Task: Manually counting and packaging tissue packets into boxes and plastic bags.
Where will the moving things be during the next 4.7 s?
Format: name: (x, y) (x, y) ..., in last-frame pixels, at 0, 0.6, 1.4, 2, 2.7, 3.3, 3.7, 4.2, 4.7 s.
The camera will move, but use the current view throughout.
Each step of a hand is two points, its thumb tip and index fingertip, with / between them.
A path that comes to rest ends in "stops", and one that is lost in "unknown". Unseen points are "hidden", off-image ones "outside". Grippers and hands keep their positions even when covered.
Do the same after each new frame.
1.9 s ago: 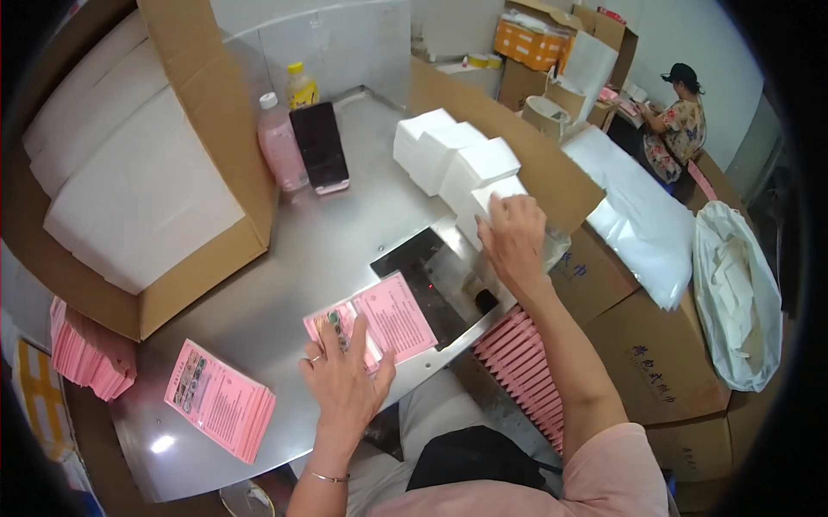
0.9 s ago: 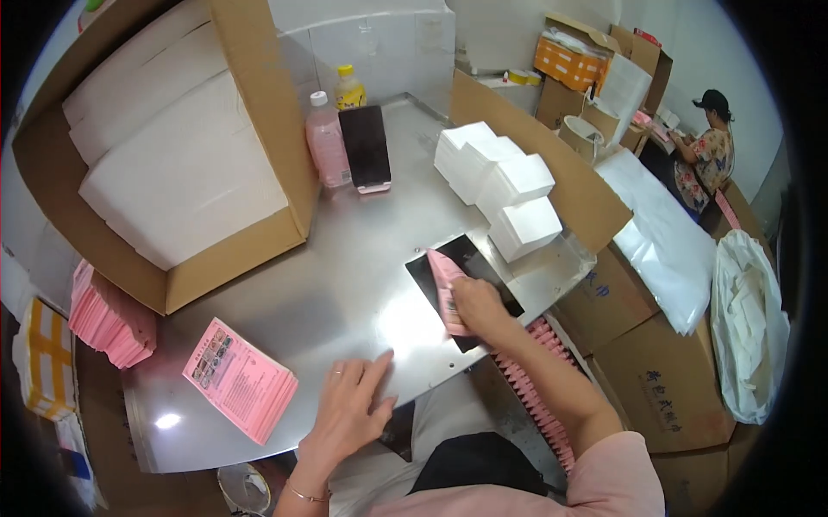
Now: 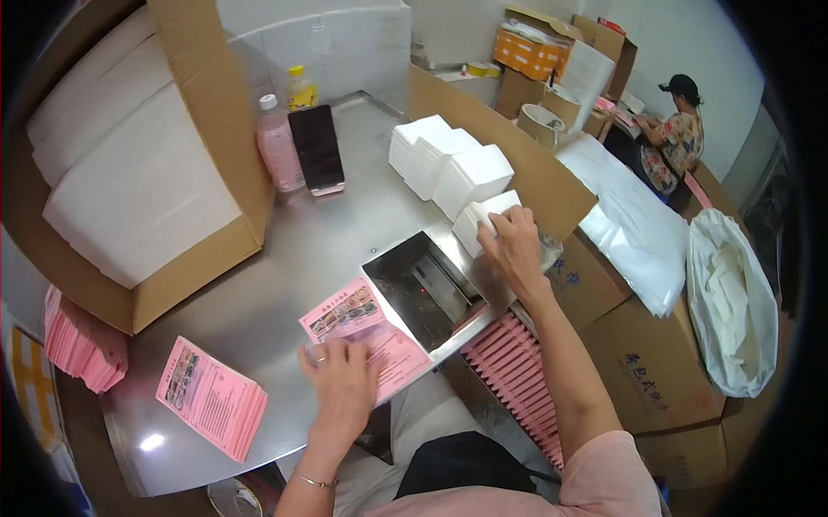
pink printed tissue sleeve: (365, 343) (388, 350) (362, 343) (371, 331) (453, 290) hidden hidden hidden hidden
pink printed tissue sleeve: (210, 394) (210, 394) (210, 394) (210, 394) (215, 393) (372, 350) (385, 322) (361, 334) (388, 340)
folded white tissues: (495, 208) (438, 250) hidden hidden hidden hidden hidden hidden hidden
left hand: (372, 362)/(362, 349) (390, 380)/(378, 360) (380, 361)/(351, 334) (383, 371)/(363, 318) (211, 410)/(199, 396) (373, 365)/(374, 349) (407, 370)/(367, 320) (379, 359)/(352, 337) (391, 363)/(379, 341)
right hand: (488, 226)/(491, 219) (453, 280)/(448, 256) (486, 226)/(492, 223) (378, 343)/(369, 324) (487, 234)/(493, 232) (503, 231)/(499, 212) (378, 331)/(368, 307) (487, 234)/(492, 231) (492, 233)/(494, 223)

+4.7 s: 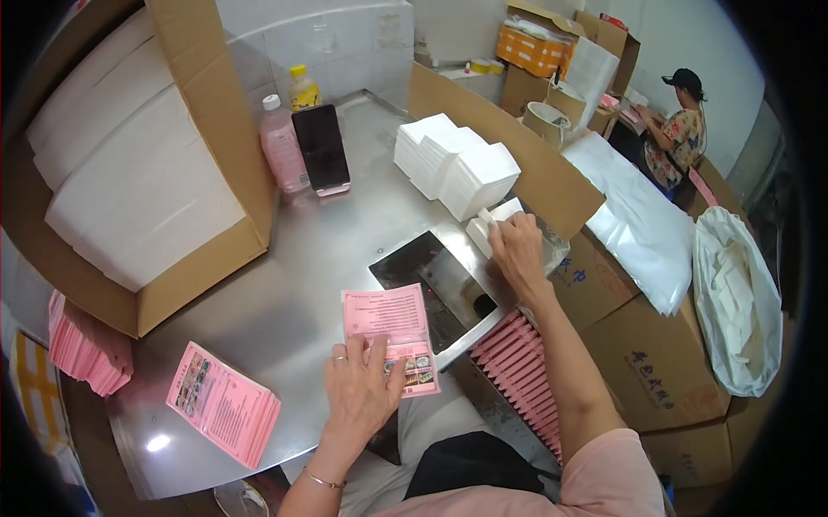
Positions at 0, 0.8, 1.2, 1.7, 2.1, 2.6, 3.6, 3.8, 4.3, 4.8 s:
pink printed tissue sleeve: (391, 341) (421, 304) (458, 286) hidden hidden hidden hidden hidden hidden hidden
pink printed tissue sleeve: (221, 401) (221, 401) (220, 398) (367, 351) (379, 345) (382, 343) (380, 344) (369, 342) (369, 336) (380, 344)
folded white tissues: hidden hidden (505, 222) (502, 223) (429, 284) hidden hidden hidden hidden hidden
folded white tissues: hidden hidden hidden hidden hidden (501, 221) (487, 237) (374, 350) hidden hidden
left hand: (394, 365)/(382, 343) (338, 419)/(343, 398) (232, 423)/(223, 405) (384, 372)/(373, 367) (372, 387)/(356, 345) (376, 384)/(361, 344) (369, 386)/(356, 345) (386, 382)/(353, 330) (387, 369)/(360, 339) (398, 374)/(363, 346)
right hand: (494, 232)/(496, 222) (441, 296)/(440, 291) (490, 236)/(498, 234) (504, 239)/(498, 227) (469, 310)/(447, 298) (492, 244)/(499, 241) (484, 266)/(479, 240) (390, 370)/(372, 351) (495, 245)/(501, 229) (504, 242)/(501, 232)

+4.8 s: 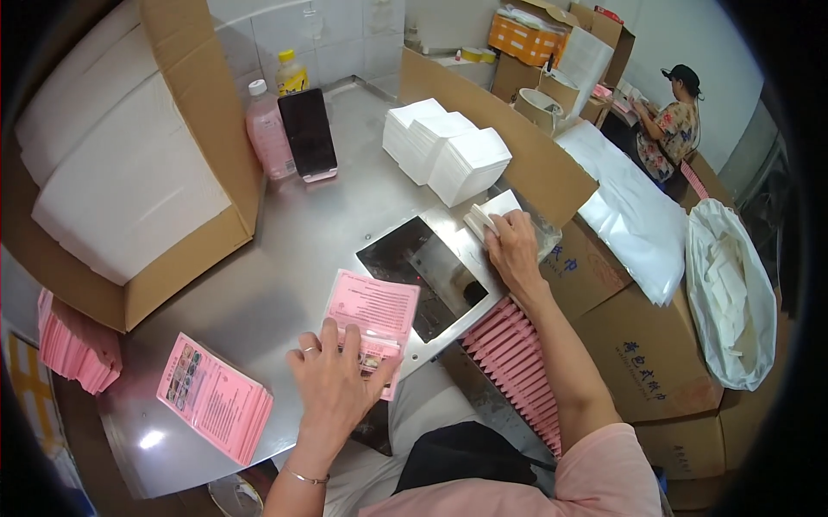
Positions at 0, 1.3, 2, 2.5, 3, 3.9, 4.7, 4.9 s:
pink printed tissue sleeve: (369, 333) (455, 285) hidden hidden hidden hidden hidden hidden
pink printed tissue sleeve: (212, 396) (341, 345) (342, 327) (362, 328) (373, 327) (421, 290) hidden hidden
stack of white tissues: (470, 165) (470, 165) (470, 165) (470, 165) (470, 165) (470, 165) (474, 196) (489, 215)
double stack of white tissues: (423, 138) (423, 138) (423, 138) (423, 138) (423, 138) (423, 138) (426, 163) (440, 179)
folded white tissues: hidden (479, 220) (334, 332) hidden hidden hidden hidden hidden
left hand: (387, 364)/(351, 335) (334, 379)/(331, 354) (368, 360)/(337, 332) (393, 366)/(351, 331) (388, 359)/(364, 334) (272, 408)/(269, 385) (221, 401)/(216, 399) (221, 399)/(214, 391)
right hand: (494, 229)/(492, 219) (474, 245)/(467, 224) (450, 205)/(447, 185) (469, 162)/(469, 163) (474, 168)/(469, 153) (426, 282)/(420, 278) (408, 128)/(423, 137) (428, 137)/(436, 142)

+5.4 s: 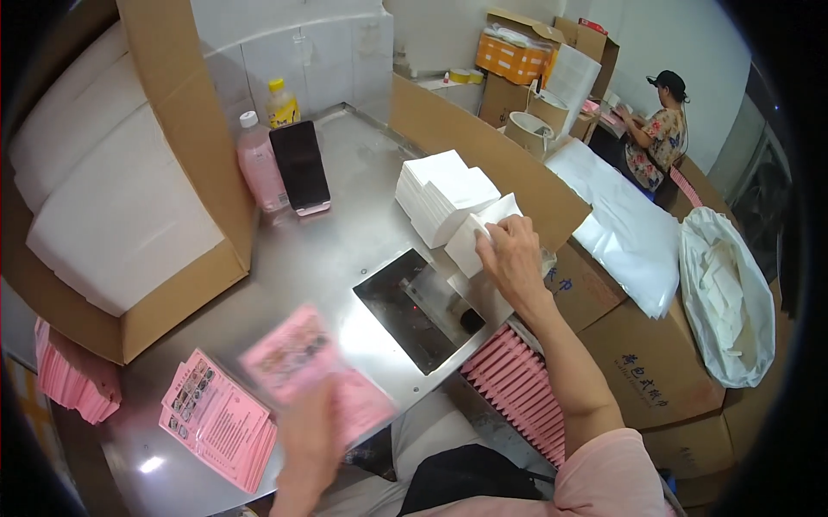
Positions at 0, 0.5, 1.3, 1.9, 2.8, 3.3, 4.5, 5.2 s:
pink printed tissue sleeve: (317, 377) (366, 371) (368, 344) (362, 363) (389, 319) (444, 308) hidden hidden
pink printed tissue sleeve: hidden hidden hidden hidden hidden (223, 407) (354, 377) (377, 354)
folded white tissues: hidden hidden hidden hidden hidden (461, 189) (453, 201) (373, 365)
left hand: (318, 407)/(319, 393) (374, 390)/(373, 376) (395, 389)/(355, 342) (387, 391)/(351, 371) (360, 404)/(346, 361) (218, 432)/(208, 420) (356, 395)/(352, 387) (394, 387)/(363, 349)
right hand: (481, 239)/(488, 229) (483, 234)/(485, 226) (369, 367)/(352, 347) (482, 237)/(485, 236) (386, 322)/(386, 314) (452, 203)/(458, 198) (462, 227)/(452, 196) (465, 266)/(470, 242)

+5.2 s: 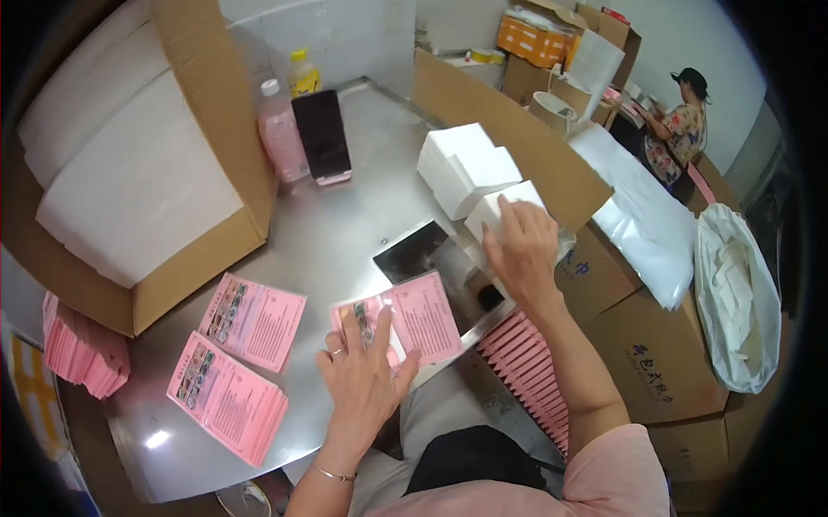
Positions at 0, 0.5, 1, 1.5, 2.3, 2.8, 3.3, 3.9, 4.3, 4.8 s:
pink printed tissue sleeve: (396, 326) (410, 333) (382, 319) (425, 287) hidden hidden hidden hidden hidden hidden
pink printed tissue sleeve: (252, 322) (252, 322) (252, 322) (338, 330) (385, 350) (388, 351) (385, 330) (404, 345) (420, 286) (462, 281)
folded white tissues: hidden (516, 201) (391, 351) hidden hidden hidden hidden hidden hidden hidden
folded white tissues: hidden hidden hidden hidden (515, 199) (388, 346) (384, 341) hidden hidden hidden
folded white tissues: hidden hidden hidden hidden hidden hidden (510, 204) (405, 336) hidden hidden
left hand: (411, 360)/(382, 319) (417, 363)/(390, 338) (390, 370)/(369, 319) (370, 380)/(353, 346) (365, 363)/(369, 350) (393, 381)/(364, 340) (400, 358)/(373, 328) (394, 379)/(379, 340) (378, 394)/(369, 346) (232, 419)/(221, 397)
right hand: (488, 242)/(493, 218) (506, 221)/(508, 220) (401, 379)/(390, 364) (434, 296)/(439, 294) (509, 219)/(507, 215) (392, 359)/(377, 335) (497, 226)/(503, 219) (437, 347)/(420, 329) (416, 291)/(417, 284) (503, 228)/(507, 221)

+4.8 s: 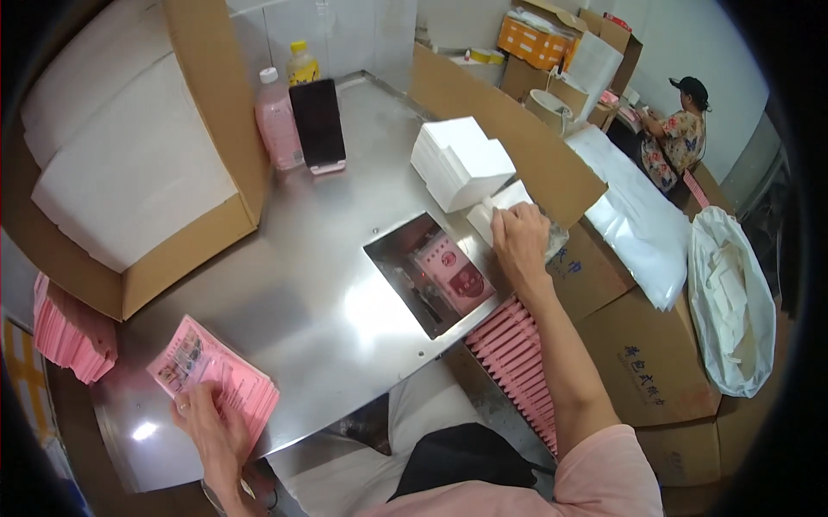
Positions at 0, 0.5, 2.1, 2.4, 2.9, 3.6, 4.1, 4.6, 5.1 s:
pink printed tissue sleeve: (208, 377) (368, 330) (394, 286) (445, 270) hidden hidden hidden hidden hidden
short stack of pink sleeves: (221, 392) (221, 392) (221, 392) (221, 392) (221, 392) (221, 392) (221, 392) (221, 392) (79, 457)
clear plastic bag: hidden hidden hidden hidden (620, 207) (253, 322) (252, 337) (265, 313) (259, 306)
folded white tissues: (507, 199) (365, 371) hidden hidden hidden hidden hidden hidden hidden
left hand: (218, 410)/(207, 387) (370, 384)/(345, 332) (344, 368)/(326, 324) (239, 408)/(216, 382) (187, 414)/(175, 390) (210, 411)/(179, 385) (257, 409)/(239, 377) (206, 342)/(182, 324) (160, 388)/(143, 365)
right hand: (494, 220)/(499, 213) (383, 382)/(355, 368) (387, 278)/(392, 269) (511, 250)/(511, 249) (603, 191)/(602, 190) (242, 205)/(269, 204) (308, 388)/(293, 371) (286, 307)/(267, 276) (272, 298)/(257, 274)

